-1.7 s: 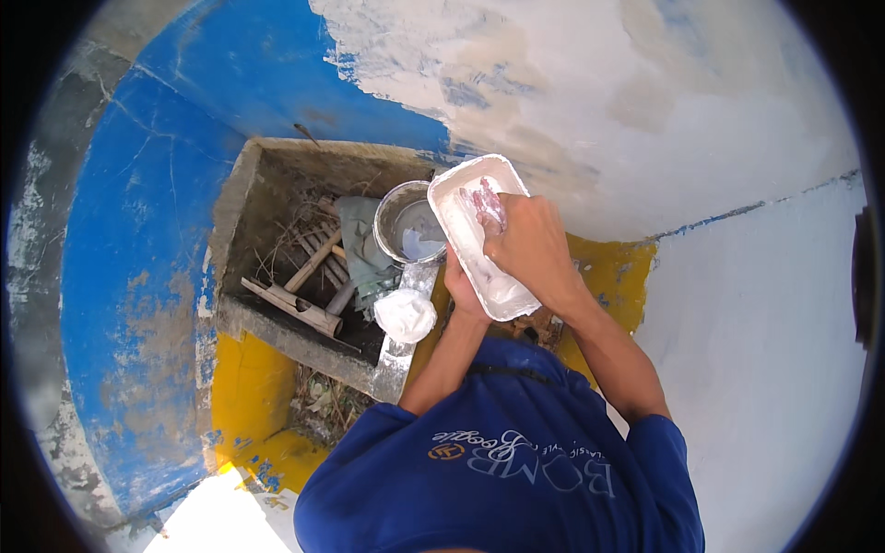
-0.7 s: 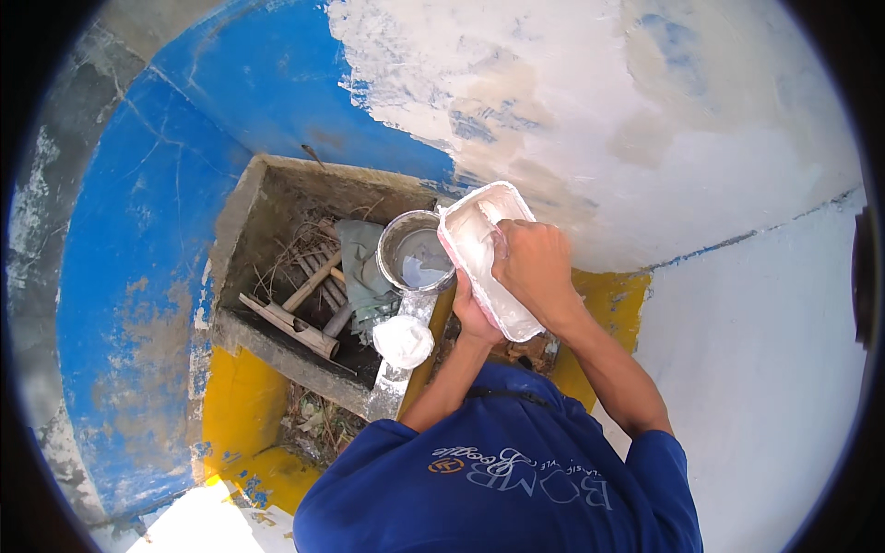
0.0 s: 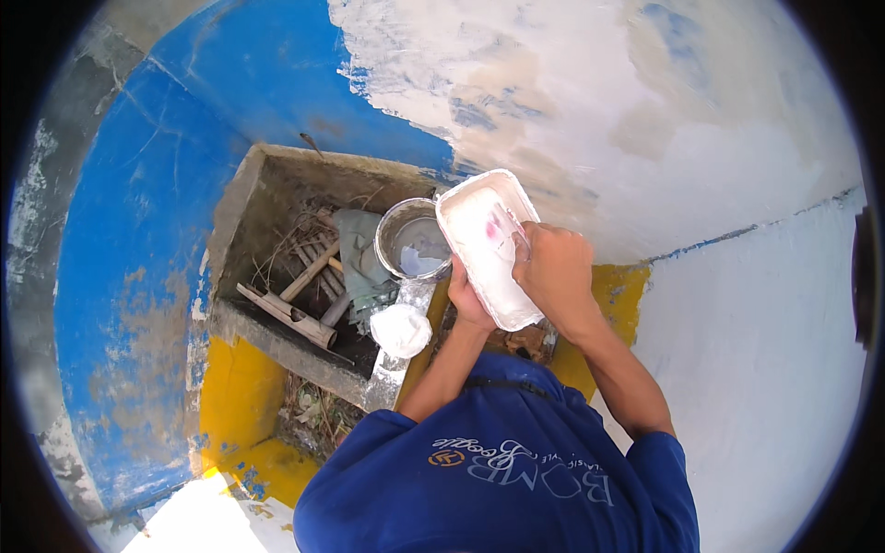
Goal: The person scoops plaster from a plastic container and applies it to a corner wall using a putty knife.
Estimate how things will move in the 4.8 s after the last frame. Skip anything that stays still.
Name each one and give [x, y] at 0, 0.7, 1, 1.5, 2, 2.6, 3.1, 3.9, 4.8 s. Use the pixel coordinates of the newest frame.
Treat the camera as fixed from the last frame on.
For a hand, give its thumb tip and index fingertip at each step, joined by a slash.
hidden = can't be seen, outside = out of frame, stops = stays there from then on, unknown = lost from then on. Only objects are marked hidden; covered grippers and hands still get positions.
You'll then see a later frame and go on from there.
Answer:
rectangular plastic plaster container: [491, 250] [487, 258] [485, 254] [484, 254] [498, 246] [537, 245] [542, 234] [531, 238] [528, 241]
red putty knife: [505, 231] [506, 237] [495, 248] [491, 241] [527, 231] [610, 213] [619, 241] [619, 237] [549, 242]
left hand: [449, 255]/[483, 223] [449, 261]/[481, 230] [451, 261]/[476, 229] [449, 258]/[479, 227] [452, 247]/[493, 218] [487, 246]/[524, 219] [491, 232]/[530, 209] [484, 253]/[513, 215] [492, 254]/[524, 223]
right hand: [519, 245]/[524, 246] [515, 259]/[524, 258] [504, 262]/[511, 258] [498, 257]/[505, 252] [528, 243]/[534, 238] [620, 210]/[618, 211] [632, 261]/[626, 239] [622, 248]/[625, 246] [569, 257]/[572, 251]

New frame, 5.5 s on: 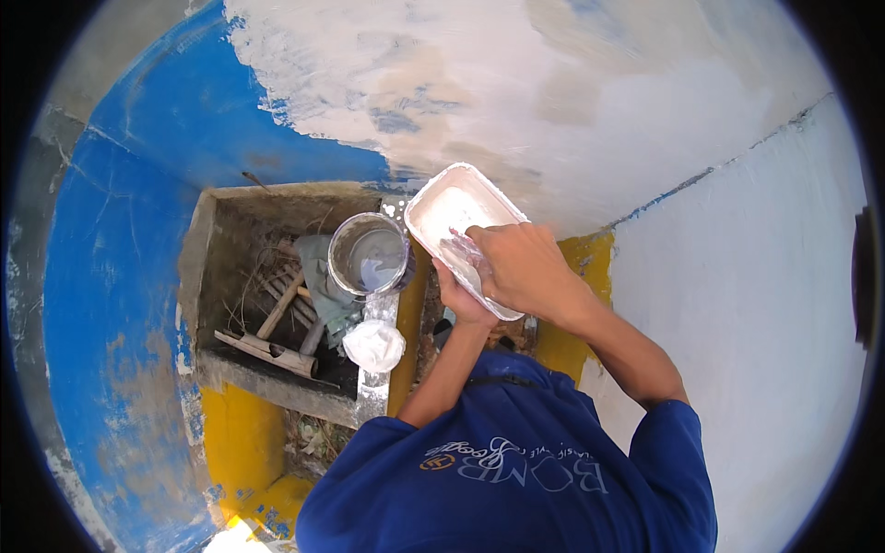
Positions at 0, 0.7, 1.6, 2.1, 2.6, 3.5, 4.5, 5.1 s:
rectangular plastic plaster container: [467, 239] [475, 251] [431, 290] [399, 311] [396, 319] [398, 311] [393, 315] [383, 319]
red putty knife: [465, 253] [486, 247] [554, 225] [555, 186] [534, 211] [547, 171] [550, 157] [535, 189]
left hand: [429, 260]/[460, 223] [438, 262]/[471, 229] [402, 300]/[434, 267] [384, 318]/[408, 287] [387, 320]/[410, 294] [370, 325]/[401, 286] [365, 330]/[391, 293] [358, 334]/[386, 295]
right hand: [489, 261]/[488, 249] [496, 257]/[494, 246] [570, 231]/[568, 223] [564, 194]/[565, 196] [537, 215]/[537, 218] [554, 182]/[551, 182] [557, 156]/[555, 156] [540, 192]/[539, 195]

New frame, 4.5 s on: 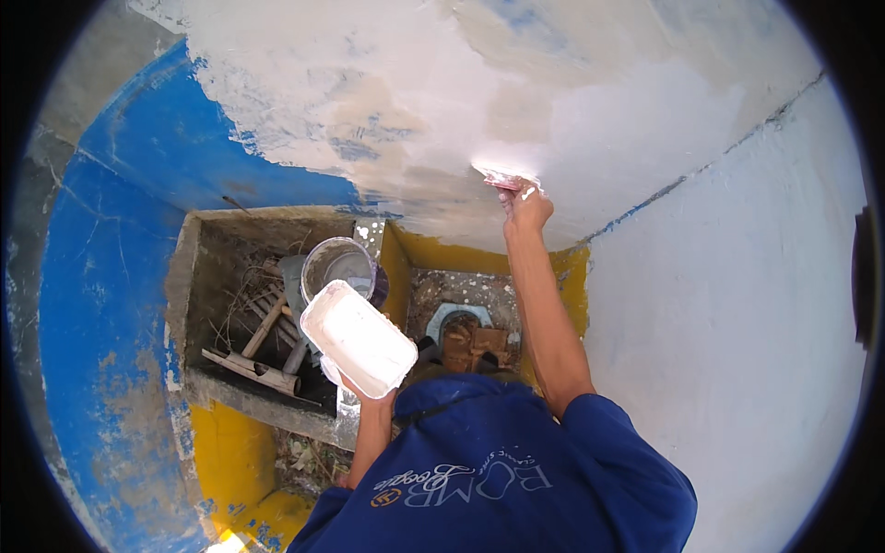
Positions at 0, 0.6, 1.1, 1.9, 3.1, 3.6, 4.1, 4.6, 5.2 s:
red putty knife: [506, 177] [497, 208] [532, 153] [530, 218] [524, 232] [538, 180] [550, 172] [535, 201] [545, 161]
left hand: [331, 354]/[357, 318] [325, 358]/[350, 320] [329, 346]/[356, 311] [343, 354]/[370, 322] [341, 369]/[372, 329] [329, 364]/[361, 324] unknown
right hand: [513, 176]/[512, 175] [502, 211]/[502, 214] [544, 174]/[539, 167] [541, 218]/[541, 217] [531, 231]/[533, 230] [551, 195]/[549, 190] [571, 184]/[564, 180] [543, 201]/[543, 201] [571, 165]/[564, 163]

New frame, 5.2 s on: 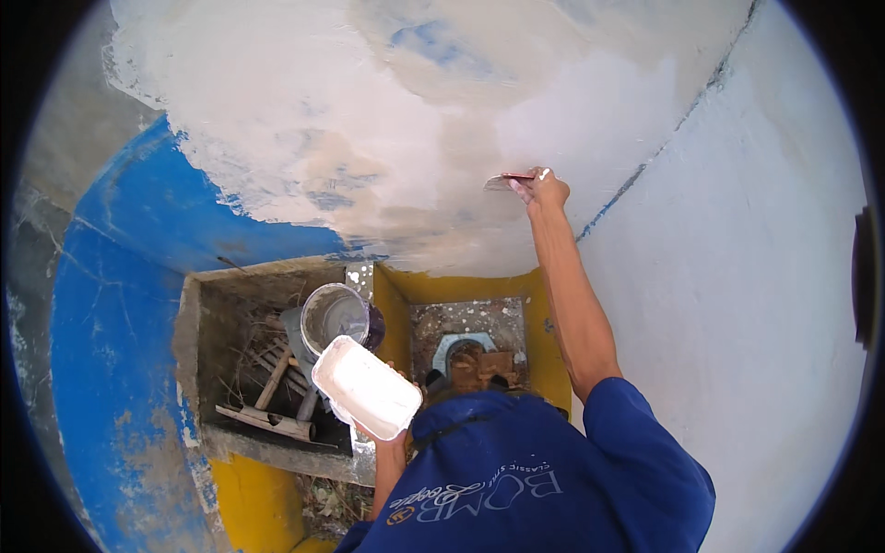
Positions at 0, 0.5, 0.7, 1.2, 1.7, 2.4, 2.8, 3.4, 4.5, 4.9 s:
rectangular plastic plaster container: [365, 382] [365, 380] [362, 383] [363, 383] [367, 378] [371, 382] [371, 384] [398, 339] [399, 333] [403, 330]
red putty knife: [510, 180] [521, 223] [518, 191] [525, 190] [519, 237] [518, 214] [532, 178] [404, 320] [400, 319] [397, 331]
right hand: [536, 178]/[529, 177] [526, 224]/[524, 224] [529, 194]/[524, 193] [542, 192]/[535, 190] [526, 241]/[527, 237] [533, 219]/[527, 216] [542, 196]/[538, 194] [416, 341]/[421, 334] [416, 327]/[424, 317] [412, 344]/[418, 336]

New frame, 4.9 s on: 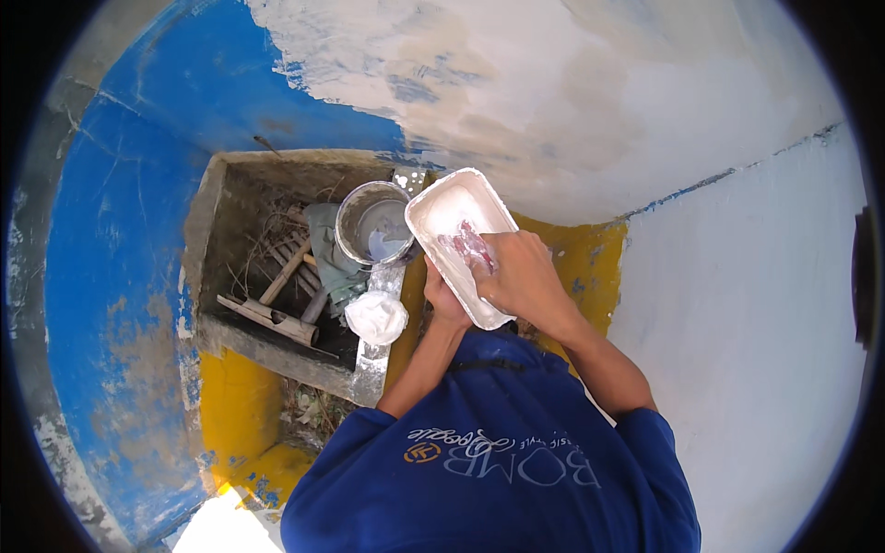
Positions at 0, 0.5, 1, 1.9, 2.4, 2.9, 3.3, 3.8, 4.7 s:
rectangular plastic plaster container: [465, 249] [476, 255] [443, 265] [398, 275] [392, 276] [395, 271] [393, 271] [394, 266] [406, 264]
red putty knife: [469, 247] [490, 258] [540, 178] [554, 149] [520, 143] [543, 128] [555, 138] [578, 79] [587, 127]
left hand: [423, 255]/[455, 222] [428, 256]/[467, 226] [403, 265]/[436, 239] [366, 278]/[395, 251] [359, 281]/[388, 253] [362, 279]/[391, 249] [360, 280]/[389, 251] [360, 277]/[388, 248] [372, 270]/[401, 242]
right hand: [483, 266]/[489, 260] [487, 254]/[492, 249] [552, 187]/[546, 179] [562, 158]/[561, 159] [525, 147]/[527, 146] [554, 136]/[548, 133] [560, 152]/[558, 151] [579, 98]/[573, 95] [591, 138]/[587, 133]

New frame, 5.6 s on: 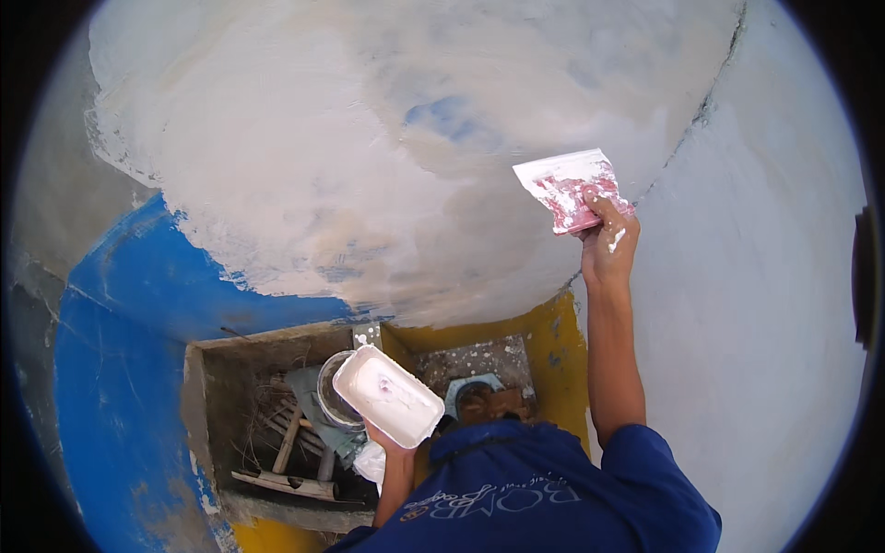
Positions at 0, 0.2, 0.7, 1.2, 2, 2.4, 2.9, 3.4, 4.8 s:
rectangular plastic plaster container: [389, 397] [391, 395] [385, 399] [380, 403] [375, 414] [373, 408] [361, 417] hidden hidden
red putty knife: [570, 189] [542, 257] [570, 237] [492, 231] [504, 193] [539, 190] [436, 218] [501, 231] [546, 188]
right hand: [591, 197]/[581, 195] [558, 250]/[553, 252] [580, 246]/[576, 261] [490, 257]/[502, 238] [490, 220]/[502, 197] [537, 217]/[545, 193] [416, 242]/[430, 218] [491, 246]/[500, 228] [534, 208]/[544, 187]

